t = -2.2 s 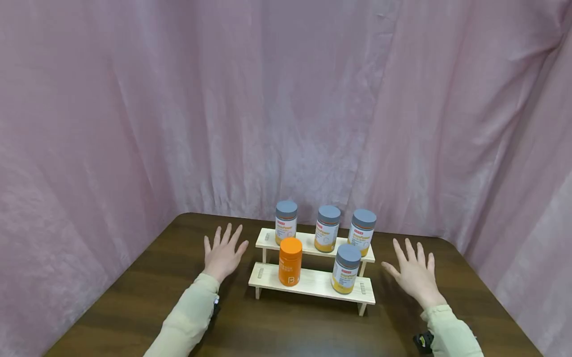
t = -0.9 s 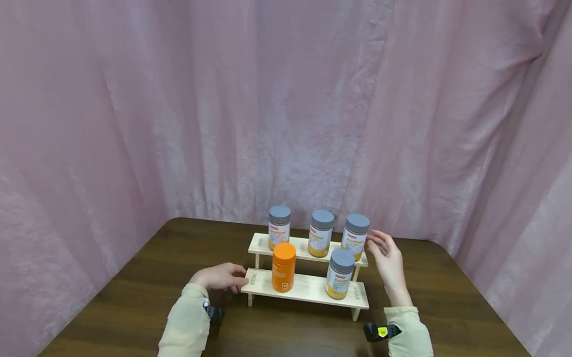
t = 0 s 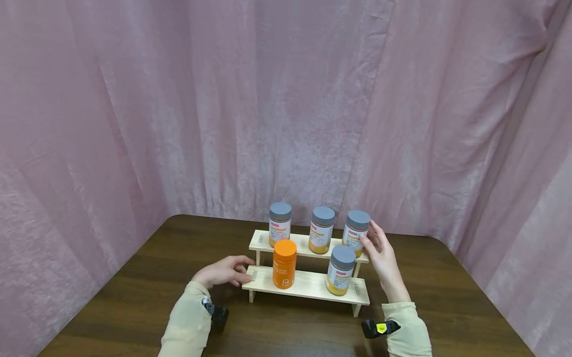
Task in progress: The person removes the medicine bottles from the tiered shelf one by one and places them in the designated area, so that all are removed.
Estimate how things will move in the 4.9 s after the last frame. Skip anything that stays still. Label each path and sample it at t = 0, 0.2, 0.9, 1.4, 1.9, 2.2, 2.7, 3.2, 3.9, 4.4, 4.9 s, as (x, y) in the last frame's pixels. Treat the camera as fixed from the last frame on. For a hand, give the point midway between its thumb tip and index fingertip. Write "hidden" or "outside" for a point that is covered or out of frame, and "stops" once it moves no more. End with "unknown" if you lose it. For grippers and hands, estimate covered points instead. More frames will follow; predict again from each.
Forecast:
gray-capped medicine bottle: (356, 232) (355, 232) (356, 232) (358, 230) (363, 230) (369, 229) (377, 229) (380, 229) (389, 233) (387, 239) (386, 246)
right hand: (361, 227) (356, 230) (354, 231) (356, 230) (362, 228) (369, 228) (375, 227) (379, 227) (388, 232) (386, 238) (385, 245)

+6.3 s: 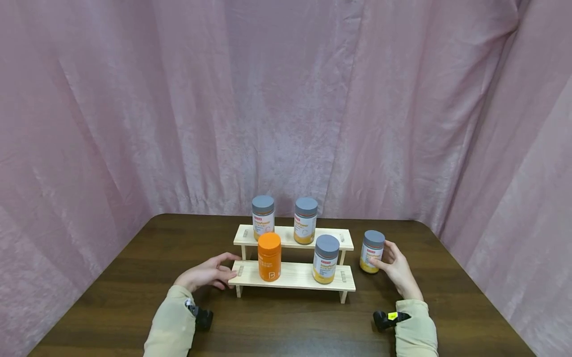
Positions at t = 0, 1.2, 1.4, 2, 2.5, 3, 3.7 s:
right hand: (372, 249) (371, 248) (377, 240) (382, 229) (373, 217) (345, 213) (327, 215)

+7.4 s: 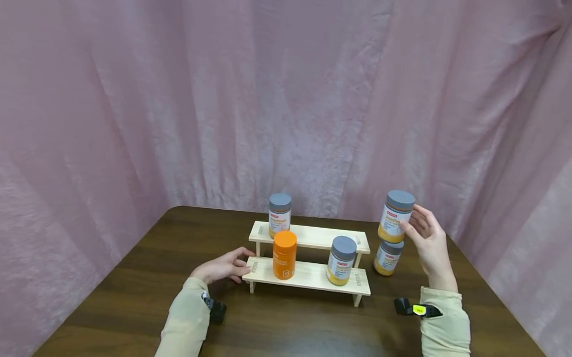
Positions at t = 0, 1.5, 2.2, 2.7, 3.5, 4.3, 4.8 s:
gray-capped medicine bottle: (396, 216) (434, 237) (421, 251) (416, 257) stops
right hand: (402, 213) (437, 235) (423, 248) (418, 253) (413, 255) (415, 257) (423, 250)

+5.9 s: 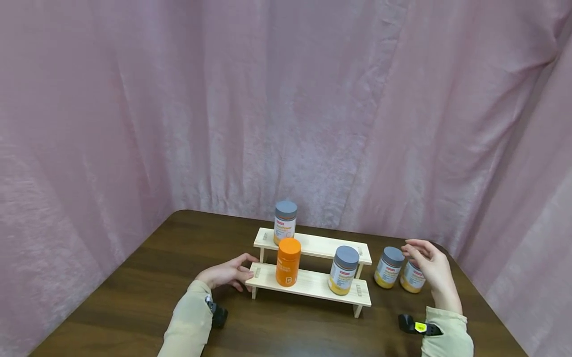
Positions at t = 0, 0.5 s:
right hand: (401, 241) (383, 234)

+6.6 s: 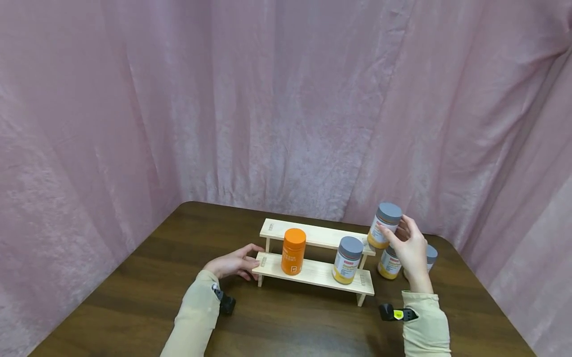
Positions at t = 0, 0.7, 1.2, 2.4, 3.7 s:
gray-capped medicine bottle: (384, 226) (401, 242) (423, 249) (457, 271) (453, 274)
right hand: (386, 220) (403, 236) (424, 243) (458, 265) (457, 271)

